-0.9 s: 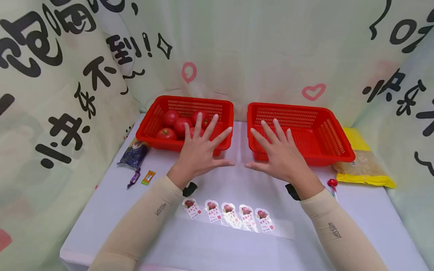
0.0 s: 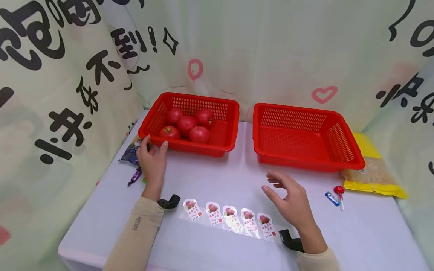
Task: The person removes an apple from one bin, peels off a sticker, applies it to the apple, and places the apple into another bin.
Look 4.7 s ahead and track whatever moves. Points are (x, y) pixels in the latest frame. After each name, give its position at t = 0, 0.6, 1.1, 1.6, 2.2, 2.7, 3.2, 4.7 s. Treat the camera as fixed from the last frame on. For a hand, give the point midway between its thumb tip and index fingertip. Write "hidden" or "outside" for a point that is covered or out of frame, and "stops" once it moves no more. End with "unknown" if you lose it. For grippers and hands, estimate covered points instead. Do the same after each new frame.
red apple: (199, 135) (199, 135) (199, 135) (199, 136) (205, 133) (234, 157) (244, 178) (240, 181)
left hand: (166, 139) (164, 136) (165, 136) (165, 136) (164, 136) (165, 136) (165, 136) (192, 197)
right hand: (270, 180) (249, 163) (207, 127) (200, 137) (210, 133) (236, 156) (246, 180) (253, 178)

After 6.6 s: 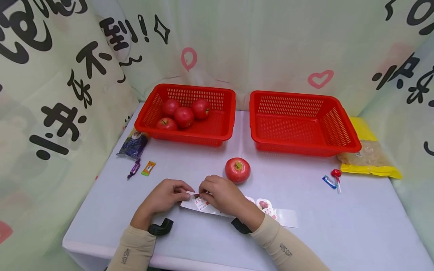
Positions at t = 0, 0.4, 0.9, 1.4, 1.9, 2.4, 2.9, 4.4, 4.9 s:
white fruit sticker: (200, 201) (202, 199) (242, 181) (254, 177) (251, 179) (240, 171) (240, 170) (236, 165) (234, 162)
left hand: (198, 194) (197, 195) (209, 183) (241, 171) (241, 167) (237, 162) stops
right hand: (206, 194) (214, 195) (253, 175) (267, 170) (262, 172) (250, 165) (249, 165) (244, 160) (243, 162)

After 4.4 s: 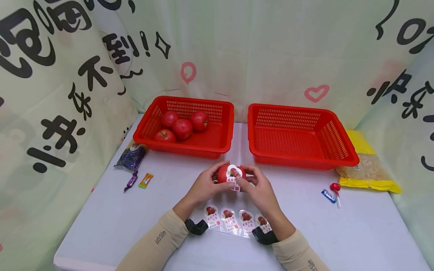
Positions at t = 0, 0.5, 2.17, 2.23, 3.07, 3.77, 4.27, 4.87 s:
red apple: (231, 175) (231, 175) (274, 133) (274, 133) (266, 142) stops
white fruit sticker: (234, 177) (232, 174) (275, 135) (274, 135) (267, 146) (267, 149) stops
left hand: (238, 171) (236, 170) (233, 177) (242, 171) (261, 145) stops
right hand: (243, 171) (242, 174) (277, 130) (277, 130) (266, 139) (266, 146) (269, 130) (268, 177)

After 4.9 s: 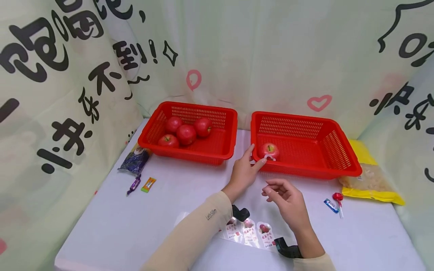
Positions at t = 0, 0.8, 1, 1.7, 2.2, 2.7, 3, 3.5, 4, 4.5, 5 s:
red apple: (203, 127) (203, 127) (203, 127) (203, 127) (202, 128) (204, 131) (210, 135) (223, 125) (243, 180) (239, 184) (240, 185)
left hand: (264, 152) (156, 141) stops
right hand: (271, 183) (273, 188) (271, 188) (222, 131) (206, 123) (206, 128) (208, 131) (226, 126) (245, 178) (241, 184) (242, 184)

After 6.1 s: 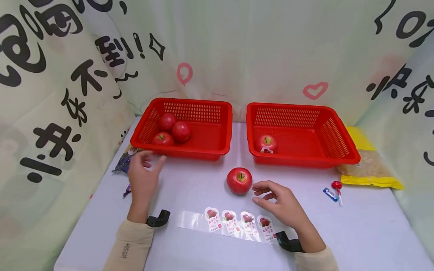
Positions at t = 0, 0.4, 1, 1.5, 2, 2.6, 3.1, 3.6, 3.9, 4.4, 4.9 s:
white fruit sticker: (214, 220) (214, 220) (214, 220) (218, 216) (219, 215) (219, 215) (226, 208) (249, 199) stops
left hand: (168, 154) (204, 215) (203, 220) (213, 213) (215, 208) (215, 205) (210, 203) (213, 192) (237, 179) (246, 180) (240, 171)
right hand: (257, 191) (257, 192) (254, 194) (237, 203) (221, 203) (223, 204) (235, 197) (258, 189) (261, 187) (261, 188) (257, 186)

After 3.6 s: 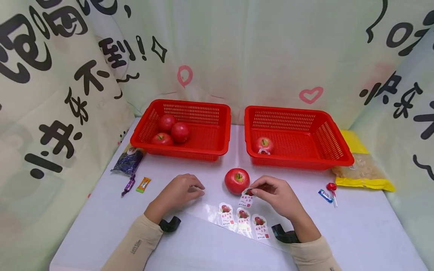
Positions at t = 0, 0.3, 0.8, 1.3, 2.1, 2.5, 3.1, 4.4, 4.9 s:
white fruit sticker: (247, 198) (249, 196) (249, 197) (248, 196) (241, 183) (241, 182) (239, 177) (235, 177) (235, 173)
left hand: (212, 192) (235, 179) (243, 180) (238, 172) stops
right hand: (256, 188) (259, 187) (258, 188) (254, 186) (247, 175) (246, 174) (248, 166) (244, 169) (244, 171)

